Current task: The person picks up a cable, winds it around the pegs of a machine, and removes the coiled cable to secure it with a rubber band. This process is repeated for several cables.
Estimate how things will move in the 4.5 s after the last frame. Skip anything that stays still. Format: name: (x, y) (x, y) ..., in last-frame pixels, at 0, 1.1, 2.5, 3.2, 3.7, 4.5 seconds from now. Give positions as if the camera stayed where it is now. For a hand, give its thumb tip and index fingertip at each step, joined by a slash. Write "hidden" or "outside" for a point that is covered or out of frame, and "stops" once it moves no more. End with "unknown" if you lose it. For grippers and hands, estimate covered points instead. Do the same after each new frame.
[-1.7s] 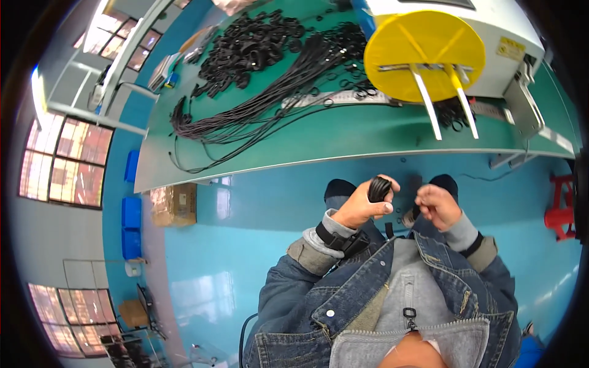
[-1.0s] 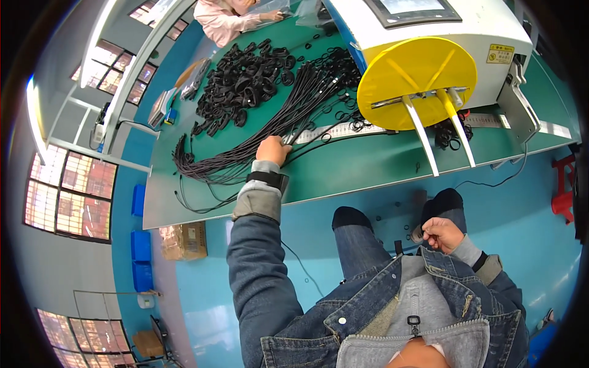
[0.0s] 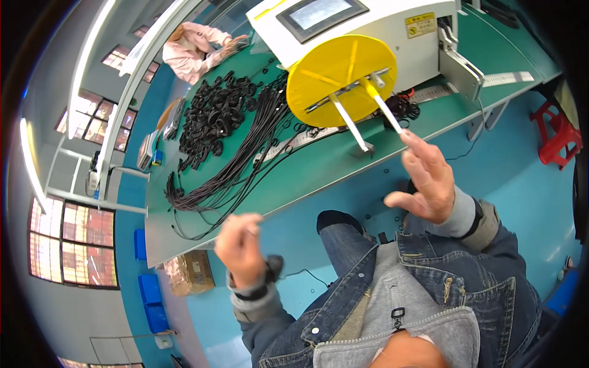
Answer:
black cable: (269, 213) (342, 96) (368, 104) (367, 112) (374, 112) (380, 196)
left hand: (250, 221)/(253, 216) (326, 114)/(324, 108) (367, 123)/(359, 107) (369, 123)/(346, 93) (373, 122)/(360, 119) (392, 203)/(388, 179)
right hand: (393, 179)/(401, 146) (390, 103)/(397, 96) (403, 143)/(409, 138) (367, 127)/(372, 85) (371, 120)/(380, 109) (386, 191)/(391, 178)

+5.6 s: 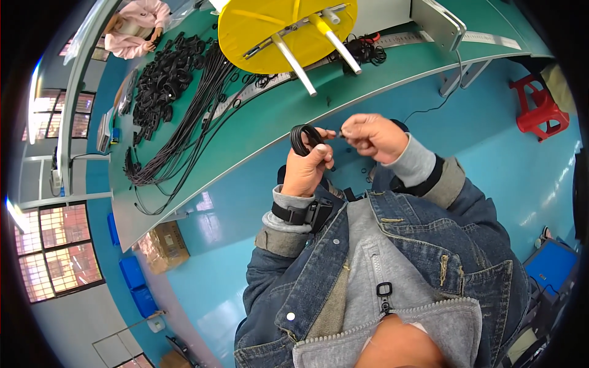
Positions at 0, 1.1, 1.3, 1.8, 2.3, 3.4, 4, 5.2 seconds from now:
black cable: (306, 139) (317, 157) (323, 162) (216, 129) hidden hidden hidden hidden
black cable: hidden hidden hidden hidden (197, 125) (224, 170) (304, 82) (282, 54)
left hand: (324, 143)/(325, 134) (334, 168)/(326, 152) (333, 168)/(315, 143) (227, 124)/(228, 126) (199, 131)/(196, 129) (198, 183)/(196, 179) (270, 121)/(268, 100) (263, 70)/(259, 56)
right hand: (346, 126)/(345, 132) (317, 167)/(296, 146) (322, 178)/(310, 153) (363, 138)/(362, 140) (354, 146)/(355, 149) (332, 152)/(324, 114) (378, 70)/(376, 50) (381, 100)/(383, 100)

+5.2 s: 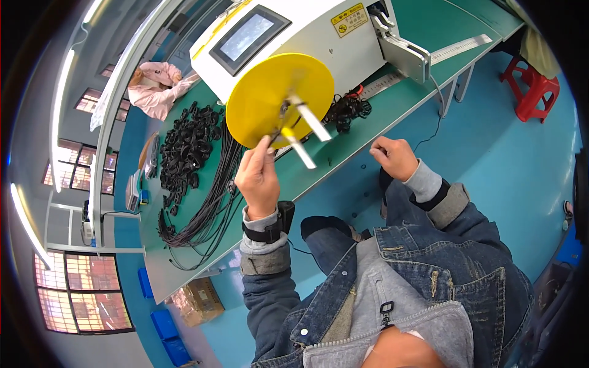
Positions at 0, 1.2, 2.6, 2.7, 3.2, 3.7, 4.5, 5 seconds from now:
black cable: (279, 132) (312, 123) (335, 180) (334, 183) (346, 201) (347, 207) (344, 200) (342, 200)
left hand: (267, 148)/(262, 137) (312, 142)/(303, 129) (341, 183)/(329, 164) (341, 179)/(337, 161) (357, 206)/(358, 208) (363, 216)/(367, 212) (361, 209)/(360, 200) (360, 208)/(358, 200)
right hand: (372, 148)/(374, 148) (323, 142)/(333, 136) (342, 177)/(345, 162) (339, 177)/(341, 164) (350, 195)/(350, 185) (351, 206)/(349, 196) (365, 111)/(369, 107) (366, 94)/(369, 97)

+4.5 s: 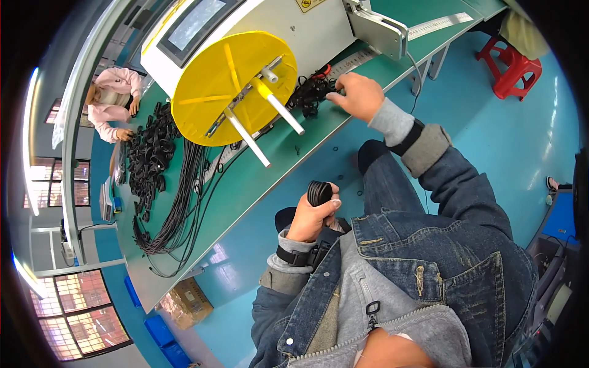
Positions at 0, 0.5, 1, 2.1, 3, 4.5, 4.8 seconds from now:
black cable: (318, 193) (316, 193) (317, 194) (309, 186) (271, 190) (271, 201) (233, 189)
black rubber band: hidden (337, 83) (336, 80) (341, 63) (297, 186) hidden hidden
left hand: (337, 202)/(336, 191) (336, 201)/(333, 192) (336, 202)/(333, 193) (330, 193)/(327, 183) (290, 185)/(287, 178) (291, 200)/(285, 193) (258, 191)/(251, 182)
right hand: (336, 93)/(340, 89) (336, 75)/(339, 78) (337, 73)/(340, 72) (341, 57)/(342, 62) (303, 183)/(304, 190) (344, 177)/(345, 180) (348, 181)/(347, 184)

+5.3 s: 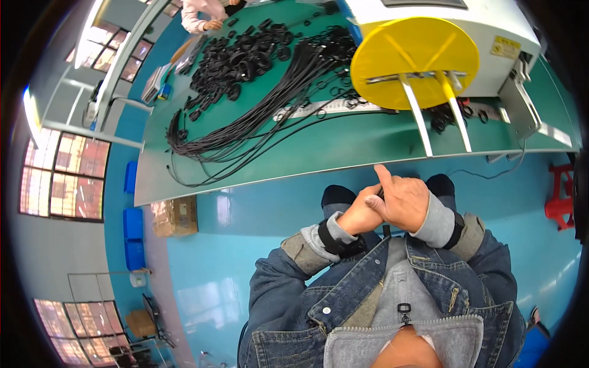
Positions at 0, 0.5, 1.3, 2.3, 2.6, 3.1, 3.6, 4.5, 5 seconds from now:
black cable: (380, 195) (234, 44) hidden hidden hidden hidden hidden hidden hidden
black cable: hidden hidden (254, 106) (425, 174) (430, 104) (412, 81) (407, 88) (443, 105) (440, 106)
left hand: (395, 206)/(395, 194) (248, 53)/(246, 53) (244, 91)/(244, 90) (391, 178)/(394, 166) (398, 110)/(397, 103) (399, 96)/(399, 87) (381, 104)/(381, 91) (431, 122)/(432, 105) (434, 116)/(432, 74)
right hand: (373, 201)/(380, 168) (400, 189)/(400, 177) (402, 195)/(404, 190) (458, 189)/(467, 177) (461, 126)/(469, 124) (445, 99)/(455, 100) (459, 158)/(463, 159) (455, 152)/(460, 152) (441, 117)/(463, 85)

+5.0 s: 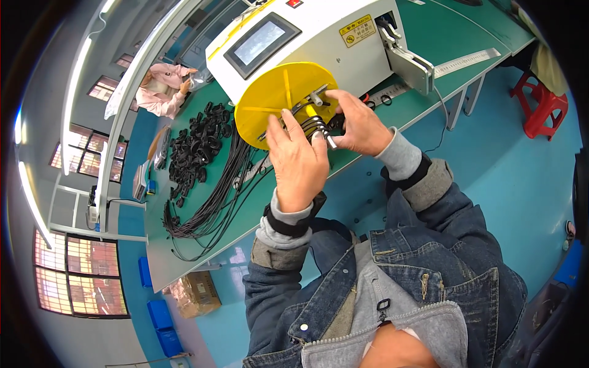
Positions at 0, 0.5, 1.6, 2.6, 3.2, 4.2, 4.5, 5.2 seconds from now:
black cable: (315, 127) (321, 134) (359, 204) (326, 199) (326, 206) (338, 207) (206, 143) hidden
left hand: (314, 137)/(289, 111) (317, 144)/(303, 139) (373, 217)/(370, 212) (343, 200)/(339, 191) (342, 212)/(340, 206) (346, 214)/(342, 212) (227, 159)/(229, 158) (234, 191)/(232, 189)
right hand: (326, 132)/(328, 97) (319, 149)/(324, 114) (360, 200)/(361, 188) (343, 198)/(345, 205) (343, 199)/(333, 191) (327, 214)/(336, 199) (360, 218)/(368, 216) (363, 217)/(369, 214)

